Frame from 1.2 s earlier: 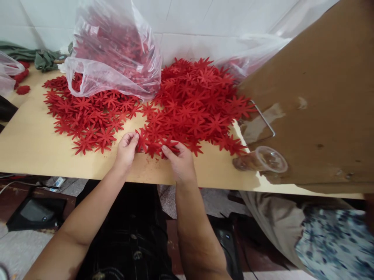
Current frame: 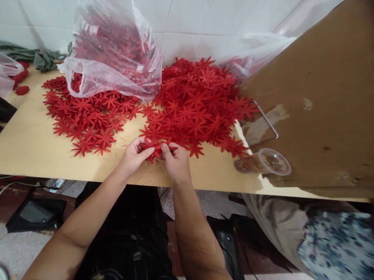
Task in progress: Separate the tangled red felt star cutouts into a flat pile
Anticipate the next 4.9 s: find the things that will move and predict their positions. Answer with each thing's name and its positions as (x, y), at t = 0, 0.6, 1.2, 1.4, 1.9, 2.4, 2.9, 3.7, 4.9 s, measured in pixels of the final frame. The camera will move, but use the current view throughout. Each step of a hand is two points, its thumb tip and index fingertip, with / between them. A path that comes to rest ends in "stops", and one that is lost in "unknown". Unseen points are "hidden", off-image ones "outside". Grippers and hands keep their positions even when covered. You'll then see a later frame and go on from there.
small stack of red felt star cutouts: (155, 149) (154, 149) (149, 142) (152, 144) (153, 146) (156, 144) (156, 145) (152, 143) (155, 148)
left hand: (157, 148)/(149, 144) (151, 145)/(147, 142) (146, 140)/(143, 144) (152, 145)/(148, 147) (152, 145)/(149, 151) (159, 148)/(154, 148) (156, 148)/(153, 150) (152, 145)/(150, 144) (153, 145)/(152, 148)
right hand: (162, 143)/(162, 153) (159, 146)/(158, 146) (158, 147)/(162, 158) (178, 136)/(183, 134) (150, 149)/(152, 147) (158, 144)/(158, 149) (156, 145)/(157, 148) (153, 144)/(153, 148) (153, 148)/(155, 153)

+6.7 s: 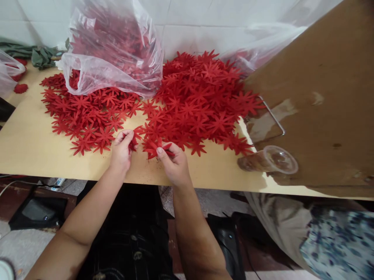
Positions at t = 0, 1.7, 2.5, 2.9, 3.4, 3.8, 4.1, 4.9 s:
small stack of red felt star cutouts: (136, 138) (147, 145) (152, 144) (153, 146) (151, 148) (148, 145) (139, 140) (149, 144)
left hand: (137, 133)/(135, 137) (144, 144)/(142, 127) (145, 137)/(156, 133) (148, 139)/(153, 132) (151, 141)/(149, 138) (147, 138)/(149, 137) (138, 132)/(137, 135) (149, 143)/(151, 138)

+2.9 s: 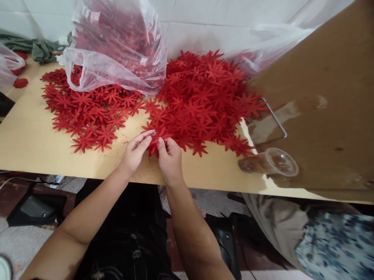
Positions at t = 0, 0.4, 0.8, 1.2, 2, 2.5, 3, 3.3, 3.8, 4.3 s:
small stack of red felt star cutouts: (155, 145) (153, 147) (151, 144) (141, 138) (151, 143) (154, 147) (150, 143) (159, 146) (154, 146) (152, 143)
left hand: (151, 138)/(156, 131) (153, 140)/(151, 137) (149, 137)/(152, 136) (140, 131)/(139, 134) (151, 142)/(153, 137) (153, 140)/(150, 142) (151, 137)/(147, 140) (158, 143)/(155, 140) (152, 138)/(151, 139) (147, 137)/(146, 138)
right hand: (158, 139)/(158, 148) (154, 141)/(156, 150) (151, 146)/(153, 150) (168, 142)/(171, 144) (175, 136)/(178, 151) (158, 145)/(159, 153) (172, 139)/(173, 149) (168, 139)/(170, 150) (160, 145)/(162, 145) (162, 143)/(166, 152)

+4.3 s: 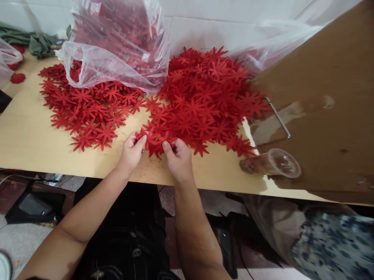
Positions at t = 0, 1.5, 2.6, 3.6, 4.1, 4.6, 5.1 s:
small stack of red felt star cutouts: (153, 142) (151, 142) (155, 143) (157, 145) (158, 149) (159, 144) (159, 147)
left hand: (148, 135)/(147, 137) (150, 136)/(146, 135) (153, 138)/(149, 138) (159, 143)/(157, 143) (161, 143)/(159, 145) (149, 134)/(148, 138) (163, 146)/(161, 146)
right hand: (163, 142)/(167, 151) (168, 141)/(175, 143) (167, 141)/(171, 145) (163, 144)/(168, 139) (161, 147)/(166, 144) (173, 144)/(175, 144) (165, 147)/(169, 142)

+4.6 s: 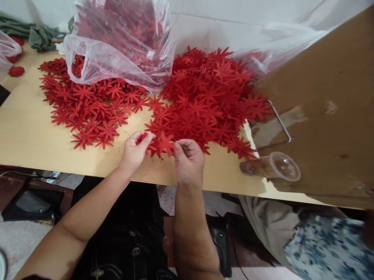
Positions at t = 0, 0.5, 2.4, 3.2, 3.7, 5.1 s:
small stack of red felt star cutouts: (162, 144) (162, 147) (154, 146) (152, 145) (135, 143) (151, 145)
left hand: (152, 134)/(151, 137) (167, 146)/(164, 145) (149, 135)/(160, 134) (140, 129)/(149, 128) (132, 132)/(136, 125) (143, 132)/(155, 130)
right hand: (176, 144)/(179, 144) (169, 147)/(172, 142) (234, 93)/(275, 66) (151, 95)/(148, 95) (131, 147)/(133, 123) (173, 124)/(163, 115)

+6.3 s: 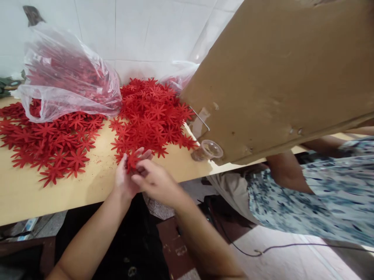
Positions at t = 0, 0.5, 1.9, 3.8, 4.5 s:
small stack of red felt star cutouts: (133, 161) (173, 156) (212, 146) hidden hidden
left hand: (126, 154)/(141, 150) (139, 159)/(148, 156) (137, 167)/(140, 162) (128, 140)/(115, 125) (142, 138)/(129, 122)
right hand: (139, 174)/(137, 171) (165, 159)/(163, 157) (210, 148)/(215, 153) (143, 139)/(123, 126) (144, 144)/(129, 127)

